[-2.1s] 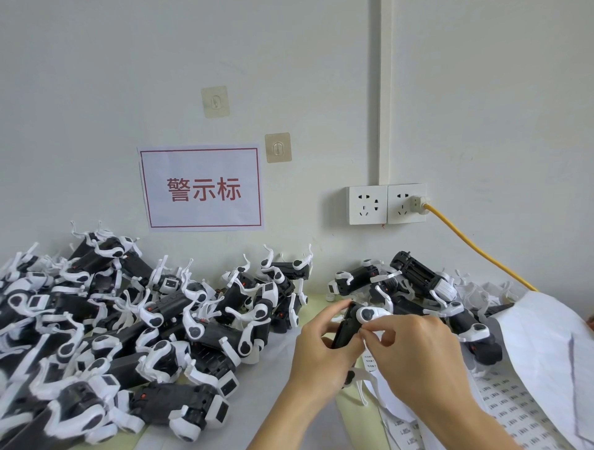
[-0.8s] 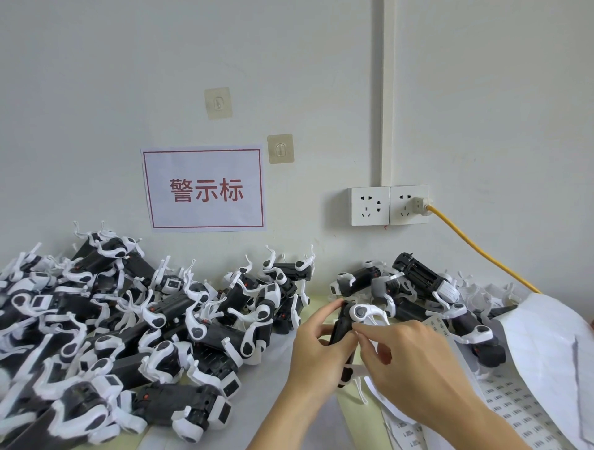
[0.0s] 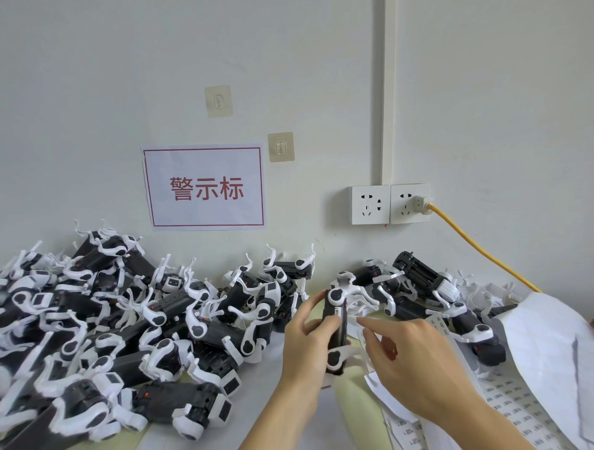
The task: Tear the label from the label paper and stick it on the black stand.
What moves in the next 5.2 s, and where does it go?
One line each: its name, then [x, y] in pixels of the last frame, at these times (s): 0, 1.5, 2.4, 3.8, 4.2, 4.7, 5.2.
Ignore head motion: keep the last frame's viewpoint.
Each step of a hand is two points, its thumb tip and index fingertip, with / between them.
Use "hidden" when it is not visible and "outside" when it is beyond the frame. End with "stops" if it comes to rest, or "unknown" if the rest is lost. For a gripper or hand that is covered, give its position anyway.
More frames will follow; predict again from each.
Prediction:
black stand with white legs: [336, 329] [383, 310] [345, 307] hidden hidden hidden hidden
black stand with white legs: [263, 319] [263, 319] [263, 319] [263, 319] [287, 306] [281, 277] [360, 323]
small white label: [338, 314] [399, 306] [360, 309] hidden hidden hidden hidden
left hand: [342, 317]/[338, 290] [379, 331]/[361, 306] [308, 291]/[327, 304] [303, 302]/[273, 278] [297, 318]/[295, 300] [272, 265]/[254, 269] [330, 312]/[327, 318]
right hand: [365, 330]/[360, 333] [412, 283]/[397, 288] [381, 307]/[379, 292] [485, 295]/[472, 283] [415, 319]/[397, 305] [401, 322]/[383, 310] [456, 327]/[446, 310]

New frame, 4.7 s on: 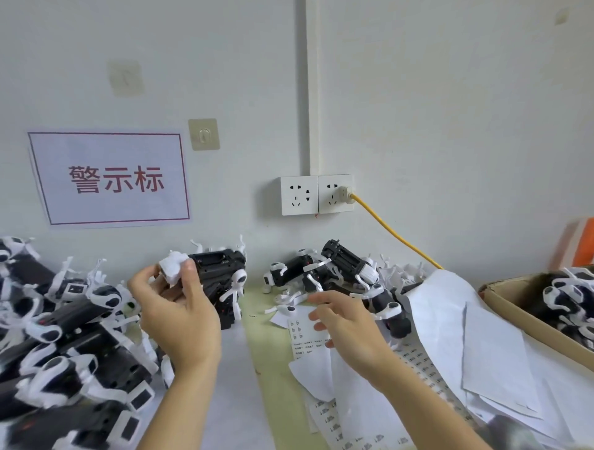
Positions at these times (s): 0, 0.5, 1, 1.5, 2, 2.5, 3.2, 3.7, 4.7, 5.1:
black stand with white legs: [190, 274] [283, 313] [270, 316] [240, 320] stops
white label paper sheet: [362, 385] [363, 370] [369, 373] [328, 366] [331, 367] [327, 368] [332, 377] [330, 378] [338, 365] [363, 381]
small white label: hidden hidden hidden hidden hidden hidden hidden hidden [297, 293] [284, 289]
left hand: [183, 262]/[163, 267] [255, 305]/[254, 312] [259, 300]/[247, 287] [315, 294]/[323, 286] [322, 306]/[329, 290] [322, 290]/[321, 287] [307, 306]/[319, 305] [308, 303]/[319, 308] [291, 291]/[299, 299] [275, 288]/[283, 292]
right hand: [320, 308]/[304, 298] [369, 307]/[363, 292] [352, 316]/[357, 288] [320, 293]/[308, 301] [326, 290]/[318, 298] [319, 295]/[315, 302] [315, 311]/[306, 322] [315, 312]/[303, 323] [324, 305]/[317, 315] [362, 301]/[363, 320]

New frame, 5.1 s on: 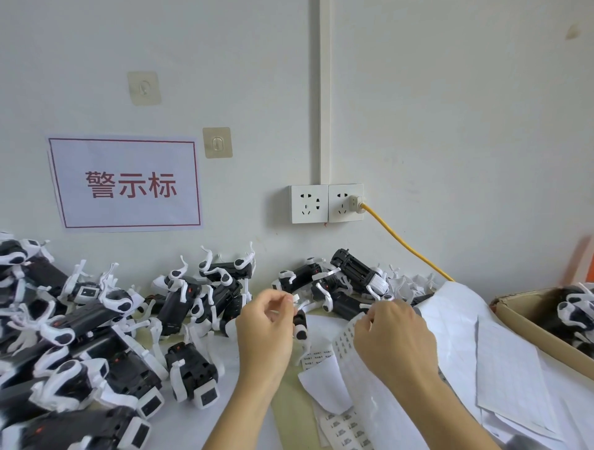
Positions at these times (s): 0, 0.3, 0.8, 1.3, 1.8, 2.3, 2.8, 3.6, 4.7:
black stand with white legs: [265, 327] [265, 327] [265, 327] [276, 325] [265, 304] [300, 318] [304, 318] [305, 318] [308, 314]
small white label: [295, 298] [297, 300] [301, 295] [326, 310] [321, 312] [324, 311] [316, 318] [315, 320] [318, 313]
left hand: [286, 296]/[295, 301] [289, 298]/[296, 305] [289, 299]/[305, 305] [276, 342]/[275, 291] [281, 305]/[257, 292] [314, 324]/[302, 286] [323, 321]/[308, 279] [324, 324]/[319, 286] [329, 310]/[324, 280]
right hand: [373, 312]/[375, 331] [305, 335]/[281, 317] [304, 338]/[280, 318] [332, 318]/[328, 313] [318, 316]/[323, 319] [325, 313]/[325, 318] [318, 318]/[320, 328] [317, 315]/[317, 318] [317, 315]/[316, 317]

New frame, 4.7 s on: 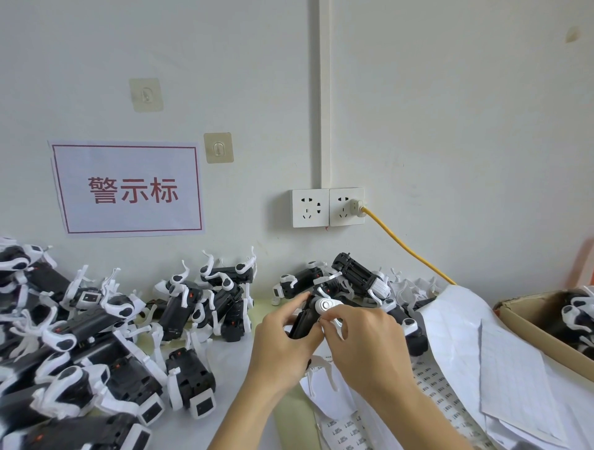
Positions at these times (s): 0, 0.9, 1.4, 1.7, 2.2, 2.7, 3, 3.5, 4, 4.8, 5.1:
black stand with white legs: [306, 322] [299, 322] [303, 324] [295, 321] [295, 322] [317, 328] [336, 302] [317, 295] [313, 295] [340, 324] [385, 285]
small white label: [319, 318] [310, 313] [309, 307] [305, 306] [299, 304] [330, 319] [352, 298] [333, 295] [327, 306] hidden hidden
left hand: [331, 315]/[325, 285] [312, 315]/[302, 281] [310, 309]/[308, 284] [299, 300]/[296, 284] [297, 307]/[297, 282] [314, 323]/[326, 290] [325, 310]/[320, 296] [287, 287]/[294, 296] [295, 306]/[292, 290] [297, 300]/[300, 324] [268, 308]/[285, 326]
right hand: [319, 320]/[317, 322] [325, 327]/[308, 316] [341, 325]/[315, 307] [337, 319]/[314, 306] [358, 300]/[343, 290] [333, 293]/[332, 270] [362, 274]/[353, 275] [352, 288]/[345, 278] [341, 308]/[344, 275] [347, 317]/[341, 314] [395, 287]/[383, 293]

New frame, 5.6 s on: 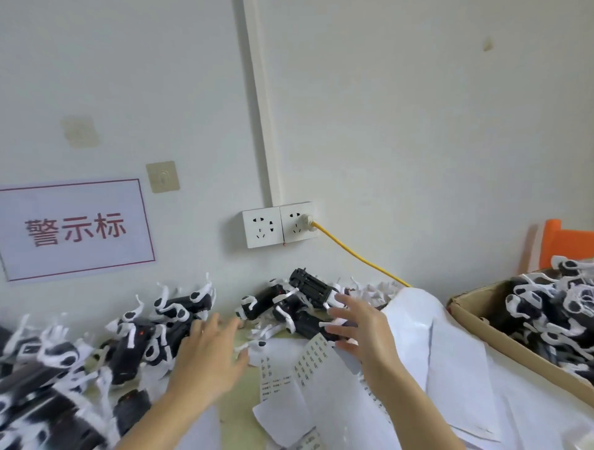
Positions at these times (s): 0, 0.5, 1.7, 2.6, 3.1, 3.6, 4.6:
black stand with white legs: [186, 304] [186, 301] [246, 344] [234, 364] [203, 370] stops
white label paper sheet: [342, 399] [342, 399] [342, 399] [343, 416] [337, 410] [327, 398] [329, 405]
left hand: [248, 341]/[241, 318] [219, 318]/[213, 302] [253, 361]/[277, 309] [234, 385]/[245, 340] [261, 338]/[261, 296] [281, 355]/[282, 352] [278, 346]/[284, 351]
right hand: [345, 301]/[333, 297] [317, 332]/[303, 323] [320, 330]/[306, 318] [320, 387]/[337, 368] [310, 400]/[330, 363] [289, 347]/[283, 358] [284, 347]/[275, 360]

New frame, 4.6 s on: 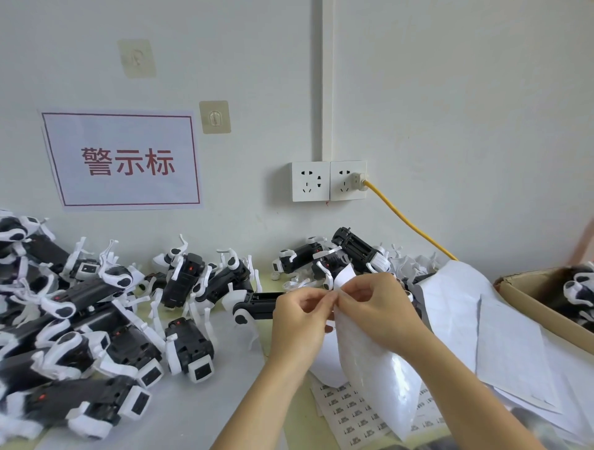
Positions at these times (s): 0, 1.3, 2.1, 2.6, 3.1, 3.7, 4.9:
white label paper sheet: [373, 357] [371, 354] [368, 353] [372, 354] [372, 354] [371, 350] [398, 354]
small white label: hidden hidden hidden hidden hidden [328, 295] [295, 277]
left hand: [331, 294]/[339, 298] [328, 295]/[338, 296] [329, 292]/[343, 298] [333, 296]/[343, 297] [329, 292]/[341, 298] [319, 289]/[331, 295] [289, 288]/[304, 289]
right hand: [339, 295]/[330, 305] [336, 290]/[330, 304] [342, 293]/[338, 305] [347, 296]/[339, 305] [344, 295]/[340, 305] [344, 296]/[343, 305] [315, 304]/[280, 291]

